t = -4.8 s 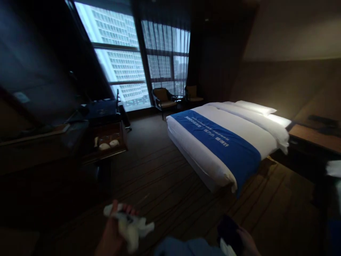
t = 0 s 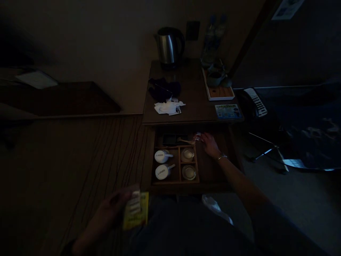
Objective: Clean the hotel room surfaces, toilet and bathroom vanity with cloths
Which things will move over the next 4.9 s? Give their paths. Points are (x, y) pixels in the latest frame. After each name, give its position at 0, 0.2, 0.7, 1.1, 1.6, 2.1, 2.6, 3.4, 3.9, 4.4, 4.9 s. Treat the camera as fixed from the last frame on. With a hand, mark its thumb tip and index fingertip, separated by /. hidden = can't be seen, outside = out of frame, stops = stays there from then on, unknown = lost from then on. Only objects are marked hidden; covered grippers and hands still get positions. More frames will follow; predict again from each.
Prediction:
red sachet: hidden hidden (222, 145) (238, 150) (226, 145) (208, 159) (190, 130) (181, 135) stops
red sachet: hidden hidden (194, 165) (212, 152) (207, 156) (206, 164) (190, 134) (180, 138) hidden hidden hidden
yellow tea bag packet: (136, 212) (172, 168) (211, 152) (210, 150) (210, 147) (210, 145) (211, 146) (212, 147) (217, 150) (245, 152) (205, 155)
green tea bag packet: hidden (163, 178) (202, 156) (202, 156) (202, 156) (202, 156) (202, 156) (202, 156) (210, 155) (220, 155) (195, 146)
small clear striped packet: (135, 202) (159, 168) (191, 154) (207, 143) (203, 145) (198, 146) stops
left hand: (136, 193)/(135, 191) (152, 168)/(157, 166) (187, 151)/(189, 152) (211, 146)/(209, 146) (207, 156)/(203, 149) (208, 160)/(206, 154) (185, 144)/(185, 141) (180, 146)/(183, 144) (208, 158)/(213, 155) (220, 147)/(223, 151) (196, 148)/(197, 143)
right hand: (206, 146)/(202, 136) (202, 144)/(199, 139) (228, 142)/(221, 141) (231, 153)/(228, 149) (228, 147)/(224, 145) (209, 150)/(206, 141) (195, 133)/(195, 130) (187, 138)/(186, 133) (217, 154)/(216, 152) (240, 153)/(239, 153) (204, 155)/(199, 150)

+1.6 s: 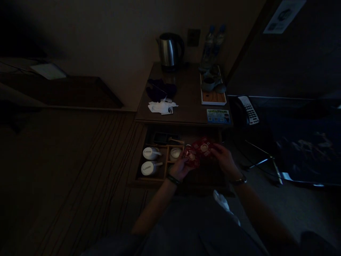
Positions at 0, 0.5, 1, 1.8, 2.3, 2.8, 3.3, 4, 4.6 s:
red sachet: (205, 147) (186, 158) (177, 131) (170, 134) stops
red sachet: (191, 157) (188, 164) (180, 135) (171, 138) hidden hidden hidden hidden hidden
yellow tea bag packet: (196, 149) (196, 147) (198, 148) (200, 149) (205, 153) (224, 155) (187, 156) (156, 148) hidden
green tea bag packet: (189, 157) (189, 157) (189, 157) (189, 157) (195, 157) (203, 157) (176, 145) (145, 142) (151, 134)
left hand: (190, 157)/(189, 150) (189, 160)/(191, 155) (175, 144)/(176, 141) (170, 146)/(173, 144) (195, 160)/(201, 158) (205, 150)/(208, 154) (179, 148)/(182, 143) (153, 148)/(153, 141) (156, 142)/(158, 136)
right hand: (211, 150)/(209, 148) (193, 151)/(193, 143) (184, 134)/(185, 131) (177, 139)/(178, 134) (206, 157)/(205, 155) (221, 157)/(221, 156) (188, 155)/(183, 151) (159, 142)/(156, 139) (176, 135)/(175, 133)

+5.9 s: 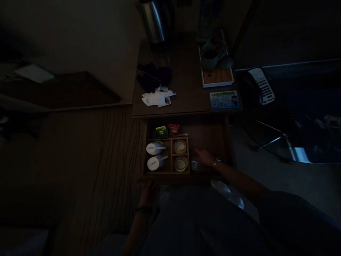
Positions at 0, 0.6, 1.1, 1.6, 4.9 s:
dark purple cloth: (154, 76) (154, 76) (154, 76) (154, 76) (175, 102)
wooden drawer: (188, 151) (187, 145) (186, 141) (182, 122) hidden
steel electric kettle: (157, 21) (157, 21) (157, 21) (157, 21) (147, 20)
small clear striped packet: (195, 165) (197, 158) (193, 143) hidden hidden
right hand: (196, 158)/(193, 154) (201, 157)/(199, 151) (195, 148)/(195, 149) (160, 101)/(160, 91) (179, 99)/(175, 94)

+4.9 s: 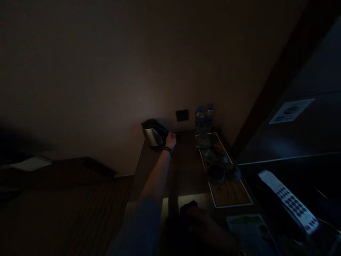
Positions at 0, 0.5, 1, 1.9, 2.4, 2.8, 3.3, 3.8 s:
dark purple cloth: (184, 217) (149, 124) (168, 159) (176, 166) stops
left hand: (174, 134)/(174, 132) (158, 149)/(147, 144) (150, 154)/(145, 146) (153, 139)/(140, 132) (152, 140)/(138, 134) (152, 137)/(140, 132) (152, 137)/(140, 133) (151, 141)/(138, 136)
right hand: (190, 228)/(184, 213) (141, 134)/(139, 129) (170, 161)/(169, 153) (160, 125)/(163, 130) (160, 126)/(162, 131) (156, 121)/(159, 122) (158, 122)/(160, 125) (158, 125)/(160, 129)

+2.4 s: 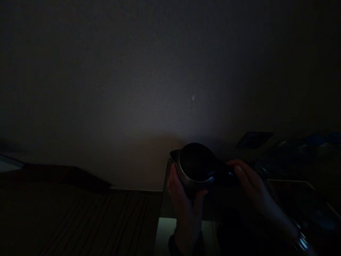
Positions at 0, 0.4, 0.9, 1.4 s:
steel electric kettle: (196, 168) (192, 162) (193, 161) (192, 168)
left hand: (200, 184)/(173, 167) (199, 175)/(174, 159) (198, 174)/(174, 160) (197, 183)/(171, 168)
right hand: (231, 164)/(223, 167) (220, 149)/(214, 146) (221, 150)/(217, 152) (222, 158)/(220, 165)

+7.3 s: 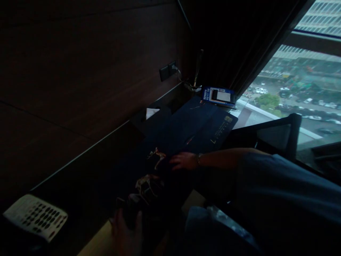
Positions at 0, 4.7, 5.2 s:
dark purple cloth: (166, 168) (199, 115) (199, 115)
blue booklet with notepad: (218, 96) (225, 92) (232, 82)
left hand: (137, 212)/(120, 207) (224, 106)/(217, 108) (227, 103)/(218, 103)
right hand: (184, 168)/(173, 171) (227, 96)/(226, 96) (239, 89)/(233, 90)

